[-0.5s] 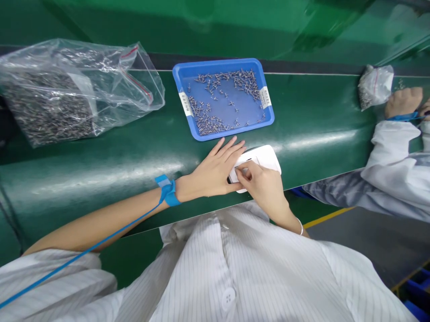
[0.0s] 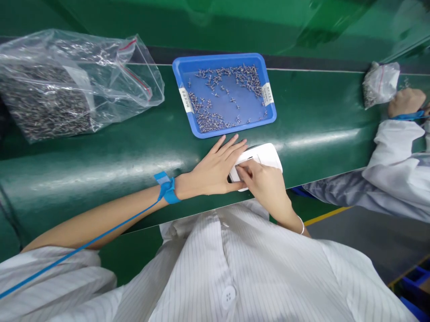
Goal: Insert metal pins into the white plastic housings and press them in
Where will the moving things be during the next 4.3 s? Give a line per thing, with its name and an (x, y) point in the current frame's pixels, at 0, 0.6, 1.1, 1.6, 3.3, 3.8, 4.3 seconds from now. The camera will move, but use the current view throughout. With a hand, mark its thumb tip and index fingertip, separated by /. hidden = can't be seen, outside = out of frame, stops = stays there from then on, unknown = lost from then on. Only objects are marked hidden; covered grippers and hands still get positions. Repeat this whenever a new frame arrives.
white plastic housing: (261, 160) (251, 170) (248, 172) (247, 172) (265, 167) (260, 138) outside
yellow-handled pressing tool: hidden (262, 167) (250, 160) (249, 161) (287, 156) (281, 141) (276, 128)
left hand: (249, 185)/(250, 147) (241, 168)/(249, 148) (239, 169)/(248, 150) (240, 169)/(247, 151) (253, 172)/(251, 129) (239, 166)/(225, 106) outside
right hand: (239, 167)/(242, 171) (303, 124)/(290, 172) (279, 116)/(270, 156) (282, 123)/(262, 159) (270, 177)/(274, 186) (251, 110)/(250, 111) (240, 102)/(234, 94)

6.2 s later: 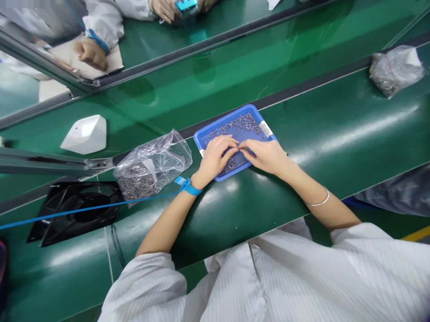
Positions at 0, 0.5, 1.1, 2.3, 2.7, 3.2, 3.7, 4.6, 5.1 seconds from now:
left hand: (238, 150)/(238, 149) (237, 151)/(238, 152) (238, 152)/(237, 155) (239, 154)/(237, 155) (238, 156)/(236, 158) stops
right hand: (243, 151)/(240, 148) (244, 154)/(238, 147) (240, 154)/(241, 152) (241, 152)/(244, 151) (240, 156)/(243, 156) (243, 156)/(242, 155) (243, 155)/(240, 155) (238, 160)/(237, 156) (241, 156)/(238, 152)

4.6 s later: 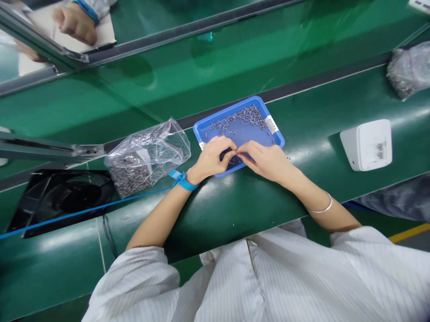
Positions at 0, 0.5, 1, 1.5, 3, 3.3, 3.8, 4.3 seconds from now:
right hand: (240, 157)/(238, 152) (243, 153)/(240, 148) (239, 155)/(241, 151) (243, 151)/(242, 149) (242, 153)/(245, 155) (241, 158)/(245, 156) (242, 154)/(250, 162) (241, 154)/(252, 161)

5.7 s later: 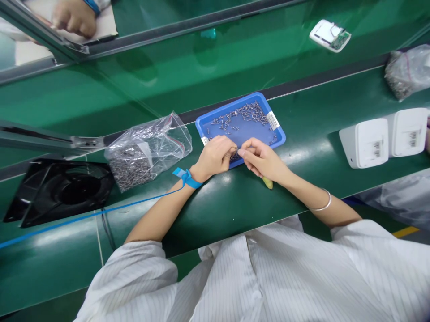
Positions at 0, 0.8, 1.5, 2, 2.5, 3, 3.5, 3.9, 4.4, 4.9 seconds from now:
yellow-handled pressing tool: (267, 182) (270, 180) (268, 180) (271, 178) (269, 176) (271, 174) stops
left hand: (235, 150)/(235, 154) (238, 147)/(241, 147) (239, 149)/(242, 147) (240, 148)/(239, 151) (238, 147)/(239, 149) (237, 148)/(238, 149) (238, 149)/(236, 155) stops
right hand: (238, 151)/(244, 154) (239, 148)/(244, 150) (242, 145)/(245, 153) (244, 146)/(246, 152) (241, 146)/(243, 145) (243, 143)/(243, 144) (241, 146)/(242, 145) (239, 150)/(241, 145) (242, 150)/(241, 146) (243, 149)/(242, 148)

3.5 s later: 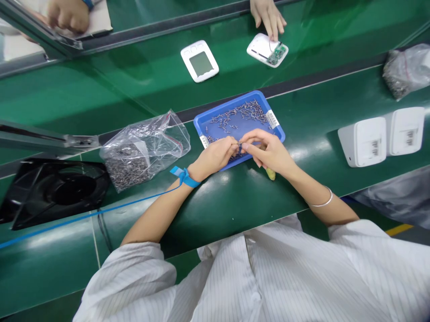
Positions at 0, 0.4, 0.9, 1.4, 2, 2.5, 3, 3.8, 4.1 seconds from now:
small metal pins: (239, 143) (238, 145) (239, 145) (240, 144) (243, 145) (243, 144) (245, 146) (248, 138) hidden
right hand: (241, 145)/(242, 143) (239, 149)/(240, 144) (241, 149)/(240, 145) (242, 148)/(241, 147) (245, 145)/(246, 147) (245, 146)/(246, 146) (249, 151)/(248, 147) (253, 141)/(248, 137) (254, 134)/(246, 130)

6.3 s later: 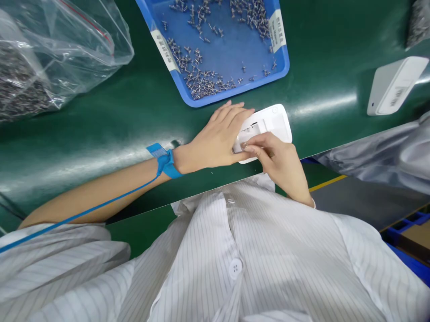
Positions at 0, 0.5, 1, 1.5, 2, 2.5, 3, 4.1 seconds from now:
white plastic housing: (265, 131) (263, 132) (263, 130) (263, 129) (260, 131) (260, 131) (260, 132) (255, 139)
left hand: (258, 158)/(260, 112) (252, 166)/(262, 119) (251, 164)/(262, 120) (251, 165)/(262, 119) (250, 164)/(261, 119) (250, 162)/(260, 119) (250, 162)/(260, 118) (246, 137)/(257, 119)
right hand: (248, 147)/(247, 146) (248, 143)/(248, 143) (246, 138)/(249, 143) stops

